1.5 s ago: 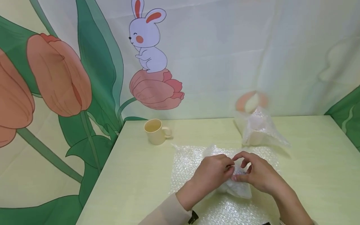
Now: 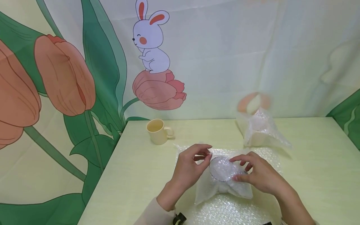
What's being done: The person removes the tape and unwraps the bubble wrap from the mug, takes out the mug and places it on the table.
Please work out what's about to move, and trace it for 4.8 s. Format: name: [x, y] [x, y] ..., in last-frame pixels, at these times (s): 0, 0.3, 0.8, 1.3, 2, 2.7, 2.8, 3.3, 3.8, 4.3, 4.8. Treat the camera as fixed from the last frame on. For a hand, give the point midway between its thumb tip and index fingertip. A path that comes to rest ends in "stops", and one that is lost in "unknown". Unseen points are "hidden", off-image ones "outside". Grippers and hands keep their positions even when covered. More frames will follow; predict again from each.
left hand: [204, 148] [197, 147] [185, 145] [172, 145] [164, 146] [165, 146] [168, 146] [200, 159] [206, 159] [207, 158] [209, 159]

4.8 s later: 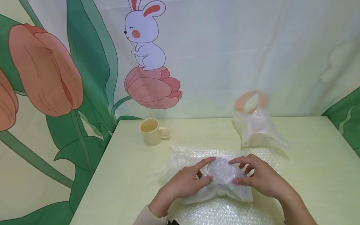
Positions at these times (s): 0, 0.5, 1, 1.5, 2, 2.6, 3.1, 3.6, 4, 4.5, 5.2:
right hand: [221, 165] [222, 165] [216, 165] [220, 163] [232, 158] [246, 149] [226, 165] [220, 165] [228, 166] [233, 176] [235, 173]

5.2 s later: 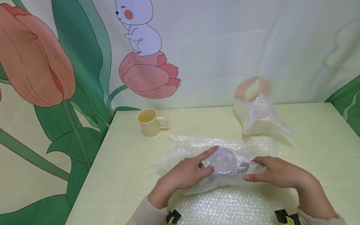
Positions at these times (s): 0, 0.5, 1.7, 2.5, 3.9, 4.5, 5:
clear bubble wrap sheet: [223, 171] [224, 171] [223, 171] [223, 172] [224, 182] [223, 186] [224, 186]
left hand: [208, 152] [208, 152] [207, 151] [204, 157] [197, 172] [203, 180] [204, 186]
right hand: [237, 162] [239, 157] [239, 161] [243, 166] [241, 175] [236, 175] [236, 179]

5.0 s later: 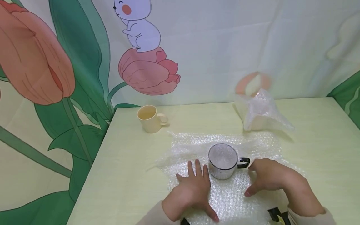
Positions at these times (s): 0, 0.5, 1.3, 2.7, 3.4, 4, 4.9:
left hand: [204, 182] [204, 183] [204, 183] [194, 171] [200, 150] [200, 147] [199, 144]
right hand: [236, 175] [236, 177] [234, 186] [240, 171] [236, 148] [232, 146] [234, 143]

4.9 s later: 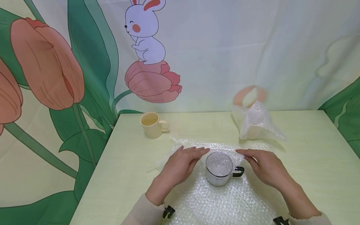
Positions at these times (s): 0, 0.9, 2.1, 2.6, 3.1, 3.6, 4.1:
left hand: [198, 149] [192, 144] [191, 148] [193, 153] [194, 154] unknown
right hand: [230, 150] [230, 147] [227, 144] [219, 142] [215, 142] [207, 139] [204, 138]

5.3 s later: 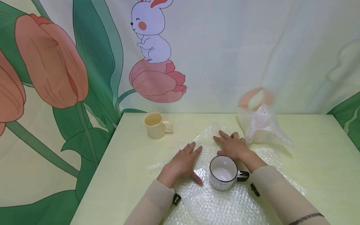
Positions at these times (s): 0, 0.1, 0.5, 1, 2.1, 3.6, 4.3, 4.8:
right hand: [207, 141] [208, 141] [210, 142] [220, 150] [238, 178] [239, 174] [234, 163] [230, 166]

